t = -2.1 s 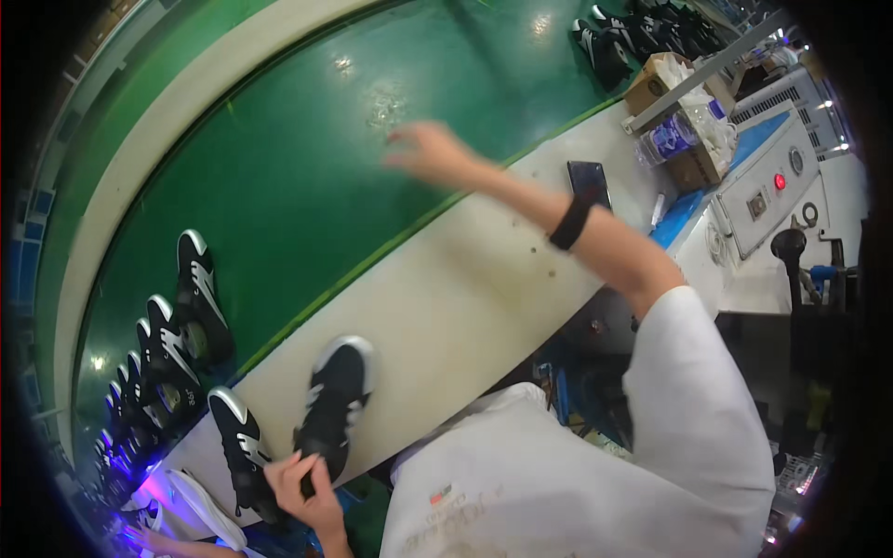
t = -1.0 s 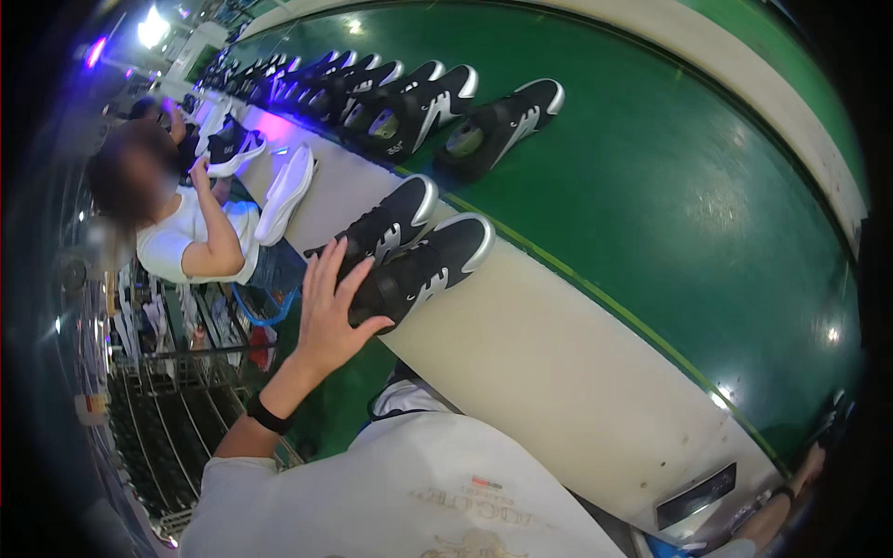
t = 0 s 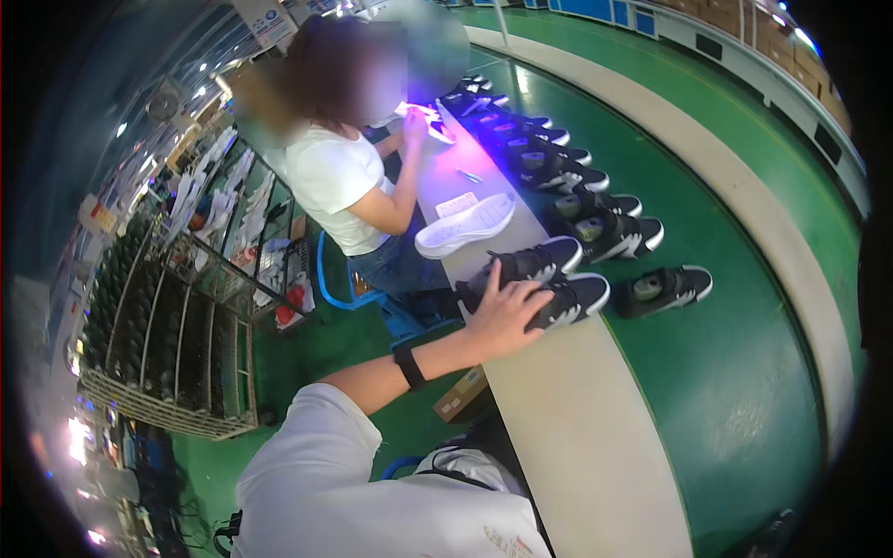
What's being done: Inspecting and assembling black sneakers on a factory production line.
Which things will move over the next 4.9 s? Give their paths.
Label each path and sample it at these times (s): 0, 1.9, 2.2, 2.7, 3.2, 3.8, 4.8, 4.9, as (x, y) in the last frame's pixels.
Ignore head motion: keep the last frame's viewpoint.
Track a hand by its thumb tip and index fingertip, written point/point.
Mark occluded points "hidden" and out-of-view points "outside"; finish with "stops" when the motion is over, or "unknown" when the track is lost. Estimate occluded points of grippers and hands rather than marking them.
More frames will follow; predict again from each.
black sneaker with silver trim: hidden (615, 464) (603, 459) (600, 469) (606, 450) (610, 446) (661, 281) (648, 266)
left hand: (536, 332)/(548, 293) (565, 524)/(611, 456) (562, 504)/(604, 446) (564, 475)/(590, 473) (557, 476)/(583, 463) (597, 414)/(599, 398) (648, 330)/(676, 310) (618, 400)/(655, 378)
right hand: (755, 544)/(755, 553) (586, 494)/(588, 500) (584, 504)/(612, 494) (579, 523)/(596, 508) (621, 493)/(642, 473) (613, 427)/(614, 425) (757, 521)/(755, 521) (754, 545)/(754, 551)

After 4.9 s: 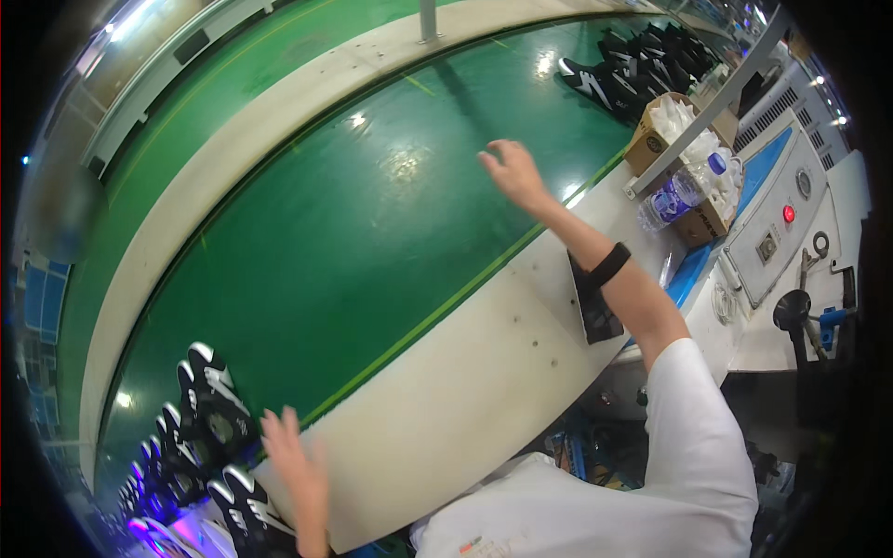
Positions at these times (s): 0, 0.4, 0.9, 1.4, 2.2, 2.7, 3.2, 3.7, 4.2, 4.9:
black sneaker with silver trim: (601, 88) (601, 88) (589, 91) (586, 91) (428, 172) (318, 497) (345, 503) (335, 503) (349, 522) (357, 523)
left hand: (319, 442)/(287, 412) (380, 474)/(346, 432) (385, 491)/(350, 450) (402, 484)/(365, 443) unknown
right hand: (480, 154)/(491, 144) (582, 102)/(610, 105) (620, 93)/(645, 116) (595, 82)/(611, 90) (453, 161)/(468, 153) (453, 485)/(443, 475) (395, 517)/(370, 480) (374, 522)/(360, 509) (400, 508)/(367, 481) (414, 477)/(366, 465)

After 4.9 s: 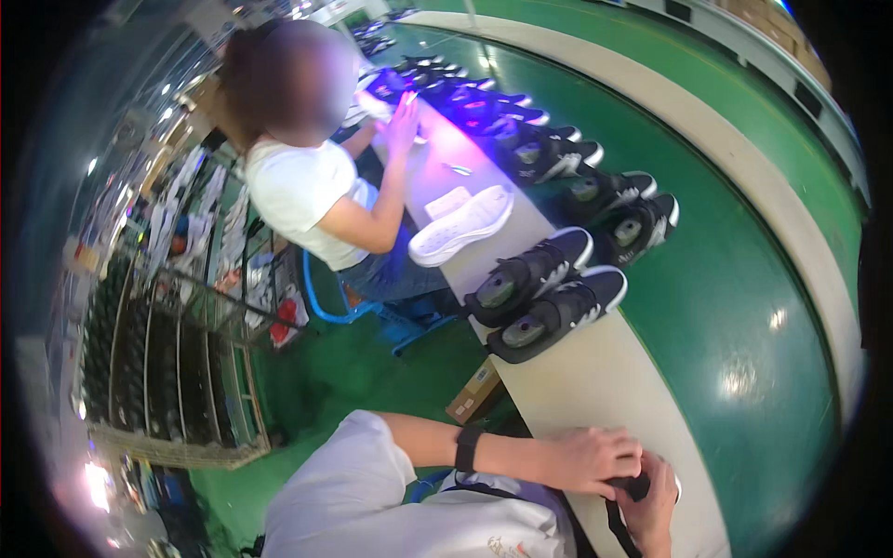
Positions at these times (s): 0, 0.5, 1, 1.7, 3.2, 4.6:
black sneaker with silver trim: (635, 484) (643, 479) (655, 487) (607, 363) stops
black sneaker with silver trim: hidden hidden hidden hidden (782, 489) (660, 472)
left hand: (607, 497)/(626, 473) (621, 498)/(643, 475) (616, 488)/(630, 476) (579, 447)/(619, 422) (581, 489)/(627, 448) (607, 497)/(641, 452)
right hand: (609, 494)/(640, 459) (670, 469)/(672, 466) (622, 431)/(626, 431) unknown

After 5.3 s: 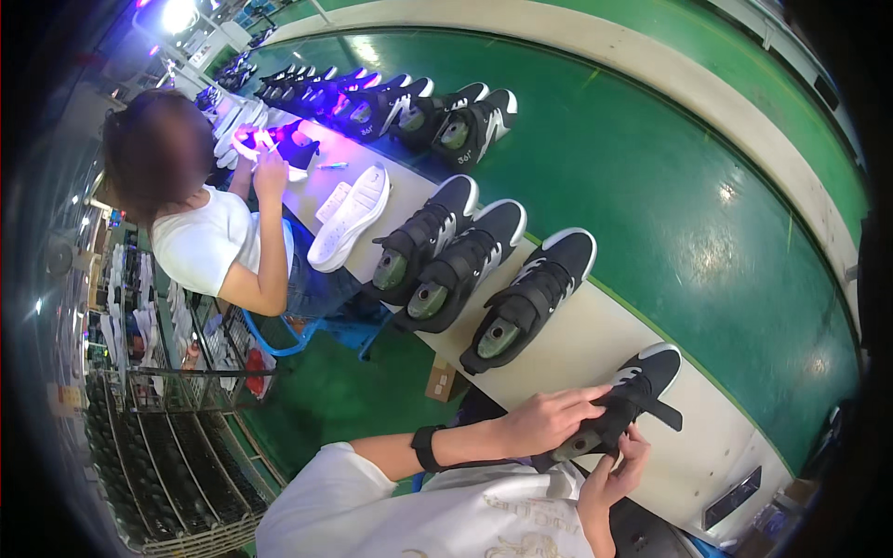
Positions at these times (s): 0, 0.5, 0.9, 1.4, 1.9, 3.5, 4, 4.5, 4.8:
black sneaker with silver trim: (530, 300) (530, 300) (530, 300) (530, 300) (600, 313) (631, 213) stops
black sneaker with silver trim: (621, 402) (623, 390) (632, 383) (646, 403) (648, 365) (666, 241) stops
black sneaker with silver trim: hidden hidden hidden hidden hidden (824, 423) (715, 392) (615, 400) (614, 394)
left hand: (574, 416)/(602, 407) (571, 432)/(592, 405) (609, 356)/(595, 339) (615, 412)/(611, 391) (561, 363)/(584, 328) (579, 431)/(620, 379) (623, 432)/(651, 373) (612, 378)/(622, 358) (595, 354)/(605, 357)
right hand: (612, 454)/(624, 436) (651, 406)/(654, 386) (642, 357)/(634, 357) (651, 456)/(656, 436) (591, 403)/(633, 363) (823, 434)/(824, 450) (720, 424)/(732, 422) (610, 455)/(650, 428) (602, 421)/(635, 374)

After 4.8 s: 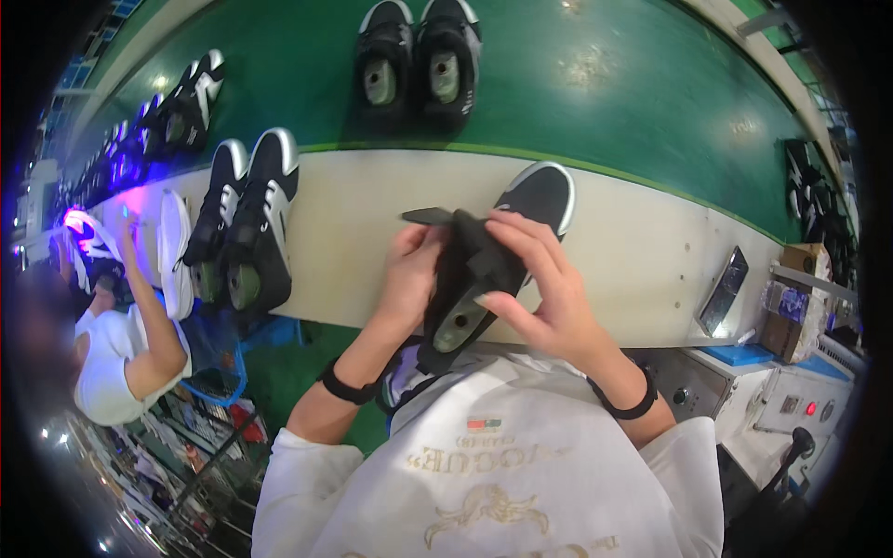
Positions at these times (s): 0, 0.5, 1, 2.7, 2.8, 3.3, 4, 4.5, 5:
black sneaker with silver trim: (261, 223) (261, 223) (261, 223) (261, 223) (261, 223) (261, 223) (351, 231) (450, 263) (446, 271)
black sneaker with silver trim: (491, 262) (503, 238) (486, 244) (520, 232) (520, 232) (533, 239) (524, 264) (528, 262) (530, 259)
left hand: (444, 228)/(463, 223) (449, 324)/(446, 271) (407, 236)/(408, 238) (493, 206)/(470, 182) (497, 204)/(471, 180) (511, 254)/(496, 211) (359, 301)/(336, 260) (456, 346)/(451, 301) (429, 355)/(416, 282)
right hand: (488, 305)/(494, 229) (461, 305)/(463, 288) (456, 323)/(463, 272) (533, 193)/(520, 204) (533, 196)/(523, 207) (557, 276)/(548, 263) (552, 301)/(532, 262) (547, 319)/(530, 279) (525, 357)/(525, 316)

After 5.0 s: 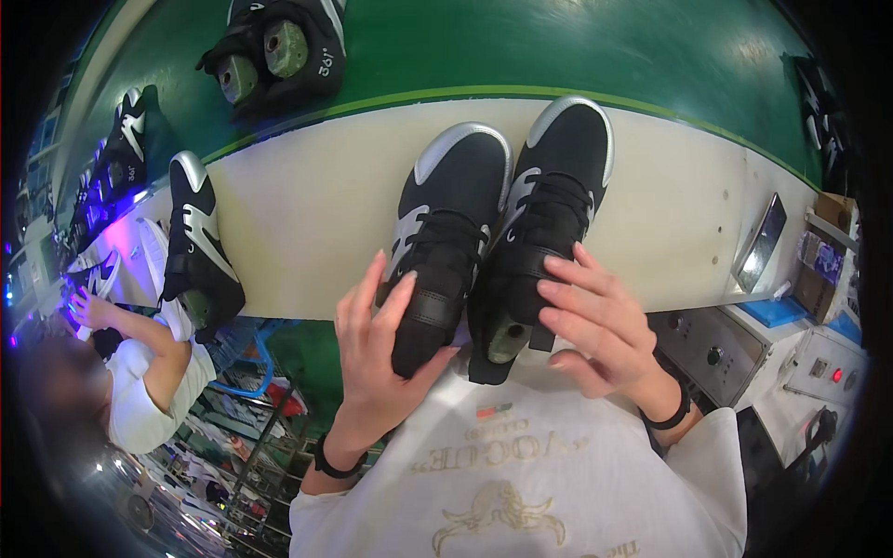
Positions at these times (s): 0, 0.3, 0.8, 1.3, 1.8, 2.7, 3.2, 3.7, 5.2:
black sneaker with silver trim: (444, 244) (443, 240) (449, 242) (442, 235) (369, 303) (428, 232) (397, 261) (395, 259) (399, 220)
black sneaker with silver trim: (543, 234) (549, 229) (614, 172) (614, 172) (614, 172) (614, 172) (614, 172) (614, 172) (606, 140)
left hand: (437, 342)/(405, 273) (439, 344)/(396, 262) (459, 344)/(394, 261) (430, 348)/(368, 313) (409, 342)/(359, 303) (408, 315)/(365, 259) (413, 324)/(387, 309) (419, 326)/(385, 306) (395, 320)/(366, 298)
right hand: (543, 354)/(540, 306) (542, 321)/(539, 307) (565, 362)/(559, 325) (366, 291)/(367, 268) (338, 264)/(352, 235) (334, 319)/(350, 342) (449, 278)/(395, 231) (440, 384)/(434, 329) (587, 257)/(659, 182)

